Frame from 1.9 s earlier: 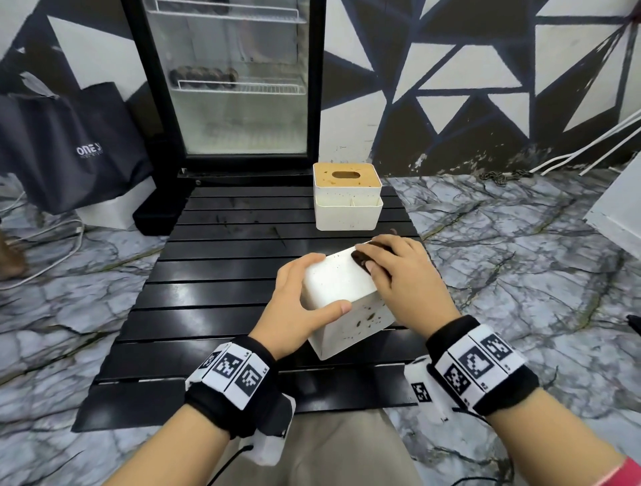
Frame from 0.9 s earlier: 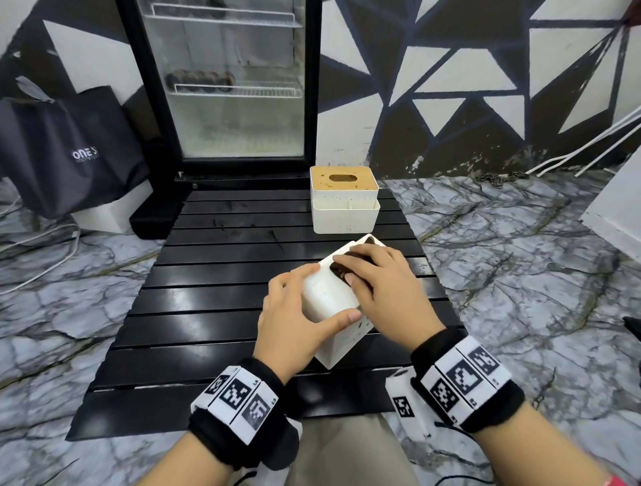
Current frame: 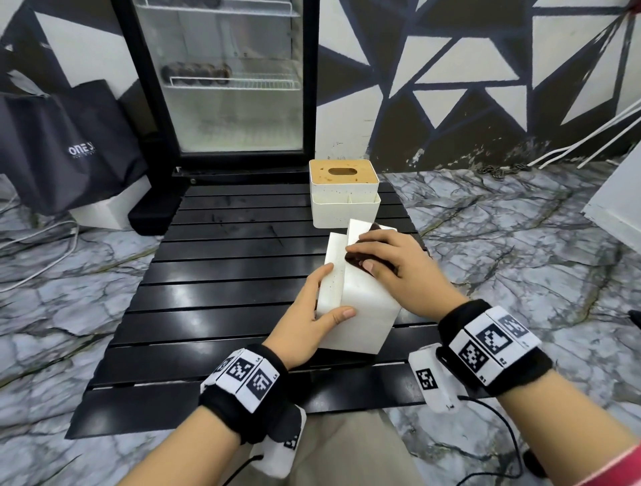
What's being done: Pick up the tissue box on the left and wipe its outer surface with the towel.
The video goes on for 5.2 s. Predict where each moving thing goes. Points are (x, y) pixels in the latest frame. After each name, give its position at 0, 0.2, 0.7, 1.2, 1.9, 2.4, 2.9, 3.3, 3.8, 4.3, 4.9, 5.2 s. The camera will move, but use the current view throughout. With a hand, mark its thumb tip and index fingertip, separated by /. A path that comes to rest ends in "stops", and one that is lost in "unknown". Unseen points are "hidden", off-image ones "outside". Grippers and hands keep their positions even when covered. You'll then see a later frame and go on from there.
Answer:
small dark brown towel: (364, 259) (365, 274) (364, 279) (362, 282) (356, 285) (356, 258) (361, 234) (358, 256) (356, 286) (353, 282) (350, 243) (353, 237)
left hand: (351, 307)/(334, 263) (353, 308)/(335, 264) (351, 311)/(334, 265) (353, 310)/(335, 267) (353, 314)/(333, 268) (353, 313)/(333, 269) (353, 315)/(333, 270) (347, 317)/(332, 274) (353, 320)/(334, 271) (345, 318)/(331, 271) stops
right hand: (367, 263)/(346, 250) (367, 281)/(345, 268) (365, 297)/(343, 279) (362, 297)/(342, 280) (355, 309)/(334, 298) (360, 260)/(339, 252) (359, 233)/(341, 226) (362, 261)/(340, 252) (356, 302)/(334, 288) (354, 300)/(331, 287) (351, 239)/(332, 232) (352, 235)/(334, 228)

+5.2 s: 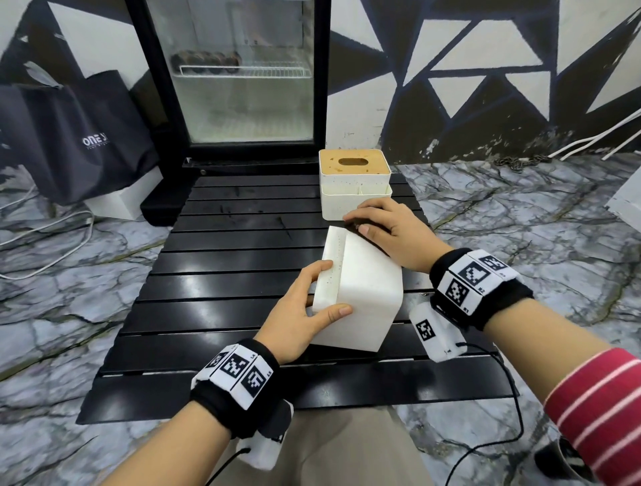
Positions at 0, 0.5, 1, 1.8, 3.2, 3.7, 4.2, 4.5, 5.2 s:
white tissue box with wooden lid: (359, 286) (357, 286) (368, 286) (338, 276) (322, 268) (321, 268) (319, 267) (321, 267) (326, 266)
small dark brown towel: (363, 228) (360, 269) (438, 261) (385, 276) (334, 268) (332, 260) (331, 236) (334, 226) (348, 229)
left hand: (351, 308)/(335, 261) (356, 309)/(337, 263) (395, 295)/(362, 230) (346, 266)/(321, 223) (319, 251)/(302, 221) (317, 249)/(302, 220) (316, 251)/(301, 221) (323, 252)/(306, 222) (330, 254)/(314, 221)
right hand: (361, 227)/(343, 219) (363, 289)/(341, 275) (432, 246)/(417, 224) (376, 262)/(365, 243) (334, 265)/(336, 232) (334, 258)/(333, 227) (335, 239)/(335, 210) (337, 231)/(337, 200) (350, 230)/(350, 200)

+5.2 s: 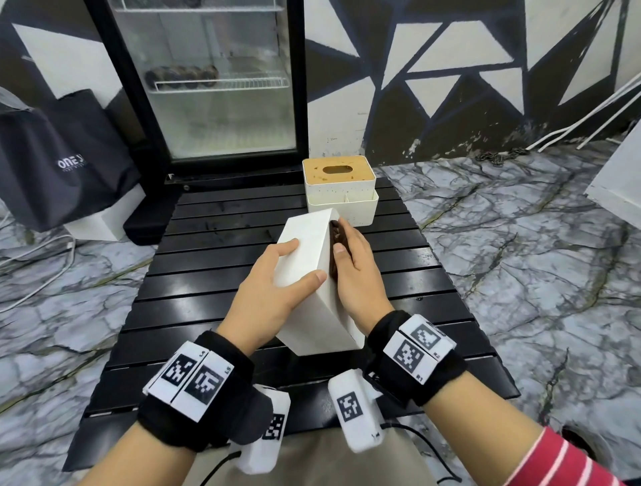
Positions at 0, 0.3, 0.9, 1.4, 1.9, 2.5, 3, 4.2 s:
small dark brown towel: (337, 241) (334, 236) (343, 282) (334, 286) (335, 264) (323, 258) (347, 240) (342, 268)
left hand: (320, 272)/(301, 237) (319, 269)/(296, 238) (317, 265)/(295, 236) (311, 267)/(290, 237) (323, 265)/(296, 236) (325, 267)/(299, 235) (323, 263)/(301, 233) (334, 268)/(310, 233)
right hand: (338, 243)/(336, 212) (338, 238)/(334, 210) (345, 282)/(344, 254) (340, 286)/(338, 255) (337, 264)/(334, 233) (327, 260)/(321, 225) (350, 242)/(349, 217) (342, 265)/(340, 233)

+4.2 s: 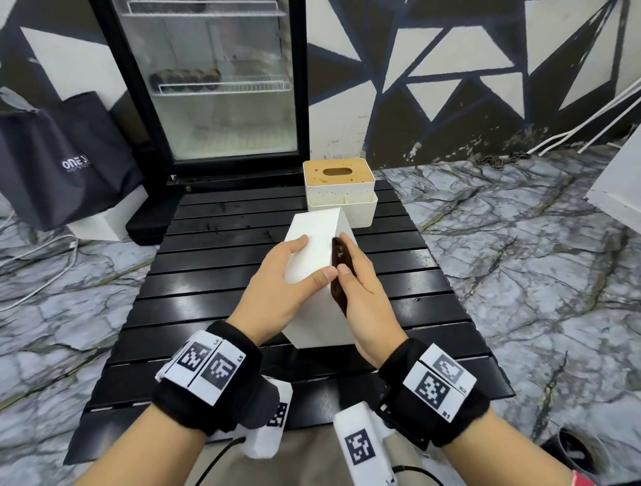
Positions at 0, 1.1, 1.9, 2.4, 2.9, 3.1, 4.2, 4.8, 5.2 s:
white tissue box with wooden lid: (320, 279) (340, 295) (336, 297) (334, 307) (331, 305) (334, 309) (315, 296) stops
small dark brown towel: (340, 268) (339, 266) (356, 248) (372, 236) (378, 287) (380, 268) (344, 255) stops
left hand: (331, 267)/(309, 233) (368, 316)/(330, 246) (347, 318)/(326, 250) (314, 315)/(314, 247) (290, 253)/(278, 230) (334, 280)/(307, 238) (337, 275)/(317, 229) stops
right hand: (339, 264)/(338, 233) (340, 280)/(319, 260) (360, 248)/(342, 231) (368, 238)/(355, 225) (374, 287)/(355, 276) (377, 273)/(370, 253) (346, 262)/(330, 243) stops

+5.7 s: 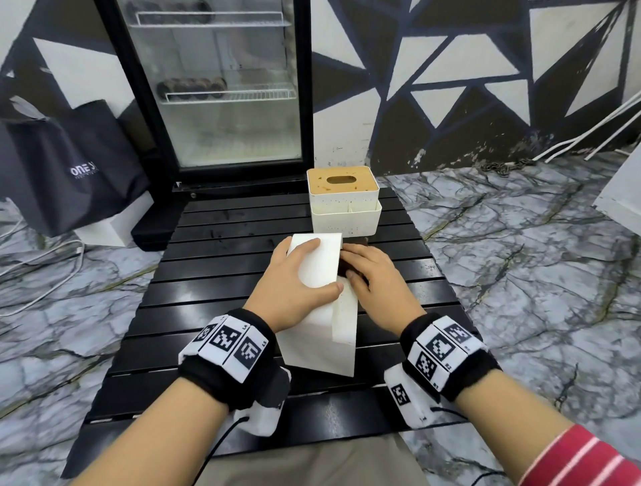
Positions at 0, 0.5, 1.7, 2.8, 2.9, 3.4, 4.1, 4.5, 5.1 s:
white tissue box with wooden lid: (319, 305) (322, 295) (320, 291) (323, 292) (323, 292) (324, 292) (323, 290) (323, 291) (317, 292)
small dark brown towel: (347, 264) (372, 298) (347, 307) (349, 299) (347, 298) (350, 304) (394, 333) (385, 346) (387, 355)
left hand: (341, 284)/(317, 238) (324, 244)/(307, 220) (335, 259)/(315, 230) (337, 260)/(319, 230) (336, 260)/(319, 230) (337, 261)/(319, 231) (337, 260)/(317, 231) (338, 260)/(317, 231) (302, 257)/(304, 239)
right hand: (350, 272)/(334, 253) (371, 300)/(359, 276) (345, 305)/(329, 288) (349, 296)/(333, 279) (346, 301)/(330, 285) (346, 305)/(329, 289) (388, 337)/(377, 319) (386, 348)/(376, 330) (333, 308)/(318, 284)

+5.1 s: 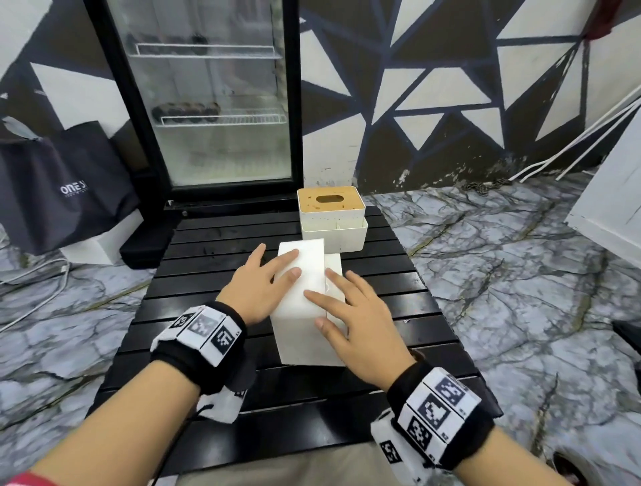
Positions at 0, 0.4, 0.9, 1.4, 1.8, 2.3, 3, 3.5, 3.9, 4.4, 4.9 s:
white tissue box with wooden lid: (309, 303) (296, 317) (287, 337) (300, 336) (308, 335) (307, 336) (311, 334) stops
small dark brown towel: (372, 356) (373, 361) (374, 373) (374, 373) (374, 373) (374, 373) (370, 348) (398, 304) (337, 288) (330, 298) (324, 305)
left hand: (294, 270)/(295, 254) (270, 273)/(258, 269) (265, 338)/(245, 273) (273, 363)/(259, 300) (283, 381)/(267, 319) (290, 376)/(273, 309) (297, 315)/(268, 284) (295, 302)/(268, 278) (291, 292)/(272, 267) stops
right hand: (324, 317)/(309, 295) (324, 300)/(324, 283) (321, 337)/(340, 276) (330, 369)/(339, 306) (333, 382)/(330, 311) (349, 352)/(348, 302) (372, 356)/(354, 334) (390, 299)/(381, 279) (340, 293)/(333, 277) (342, 304)/(329, 292) (339, 314)/(324, 304)

